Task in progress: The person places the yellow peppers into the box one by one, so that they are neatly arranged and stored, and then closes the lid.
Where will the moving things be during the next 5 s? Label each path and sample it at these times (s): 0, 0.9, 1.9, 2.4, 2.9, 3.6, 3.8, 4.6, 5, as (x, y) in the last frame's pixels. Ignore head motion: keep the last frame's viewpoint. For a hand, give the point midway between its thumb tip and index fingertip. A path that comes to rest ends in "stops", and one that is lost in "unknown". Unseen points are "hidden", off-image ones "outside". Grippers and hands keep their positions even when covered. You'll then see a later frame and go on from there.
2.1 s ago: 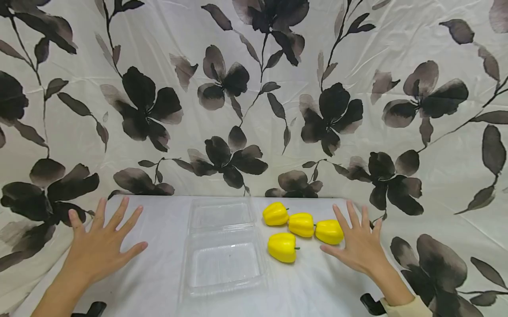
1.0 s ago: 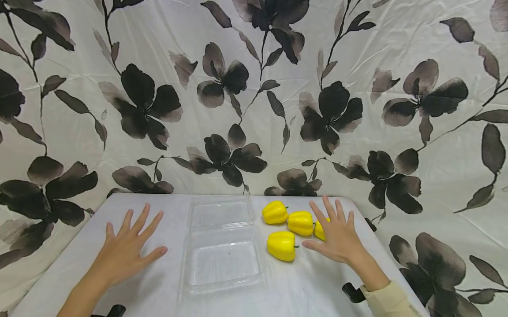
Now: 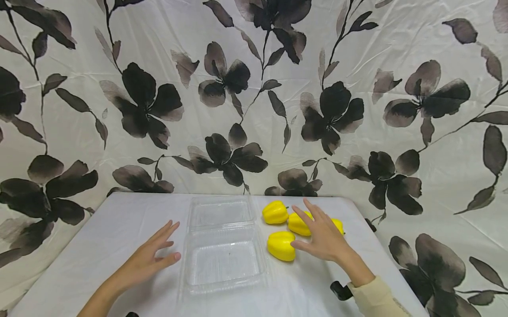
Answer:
yellow bell pepper: (281, 246) (281, 246) (281, 247) (281, 246) (283, 246) (283, 246) (284, 244) (261, 228) (249, 230)
left hand: (175, 236) (183, 251) (182, 259) stops
right hand: (285, 223) (273, 233) (270, 243) (270, 243) (272, 244) (274, 244) (275, 242) (253, 228) (241, 229)

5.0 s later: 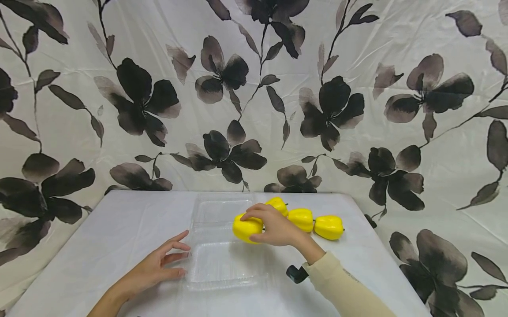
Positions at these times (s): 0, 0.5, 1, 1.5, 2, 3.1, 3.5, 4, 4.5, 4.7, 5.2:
yellow bell pepper: (248, 228) (233, 231) (220, 236) (214, 240) (209, 243) stops
right hand: (240, 228) (225, 230) (212, 235) (206, 239) (200, 241) (199, 246) (199, 246) (202, 241) (217, 230) (228, 222) (249, 209)

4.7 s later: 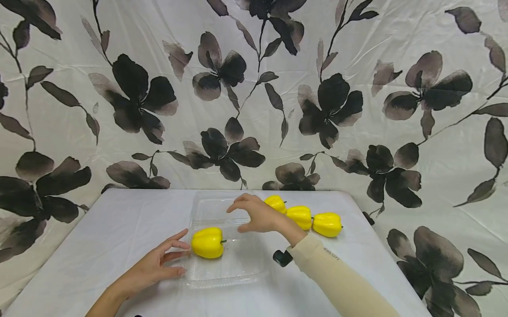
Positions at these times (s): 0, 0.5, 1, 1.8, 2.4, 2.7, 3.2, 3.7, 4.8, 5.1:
yellow bell pepper: (275, 204) (275, 204) (272, 207) (273, 208) (273, 208) (273, 208) (271, 207) (271, 202) (253, 215) (249, 219)
right hand: (226, 220) (248, 208) (257, 204) (265, 206) (265, 207) (264, 207) (264, 206) (263, 202) (246, 215) (242, 219)

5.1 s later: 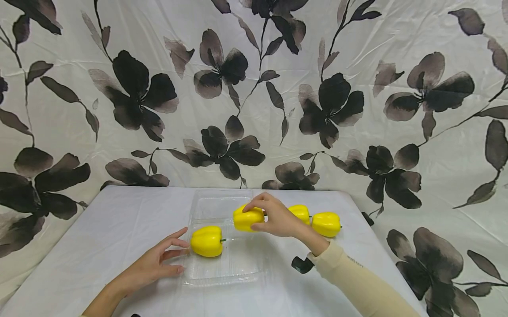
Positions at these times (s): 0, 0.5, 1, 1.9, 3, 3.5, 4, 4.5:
yellow bell pepper: (248, 218) (242, 226) (236, 235) (220, 253) (206, 263) stops
right hand: (241, 218) (235, 226) (228, 235) (212, 252) (198, 262) stops

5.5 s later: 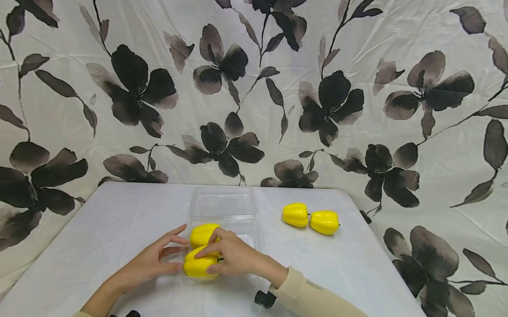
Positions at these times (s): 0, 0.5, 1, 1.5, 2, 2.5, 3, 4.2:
right hand: (196, 262) (196, 263) (196, 262) (197, 262) (206, 258) (238, 228) (262, 214) (282, 208)

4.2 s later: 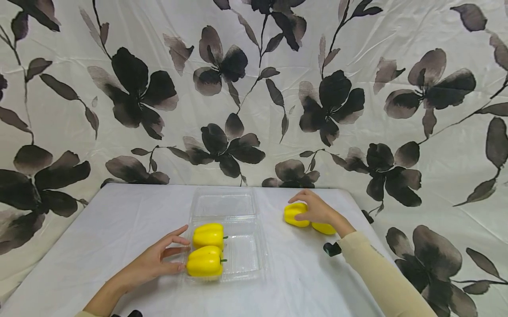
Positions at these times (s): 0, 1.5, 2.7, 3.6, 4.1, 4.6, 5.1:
yellow bell pepper: (297, 215) (298, 215) (281, 216) (257, 222) (247, 227) (243, 231) (241, 234)
right hand: (284, 209) (287, 213) (271, 214) (249, 220) (239, 226) (234, 231) (233, 234)

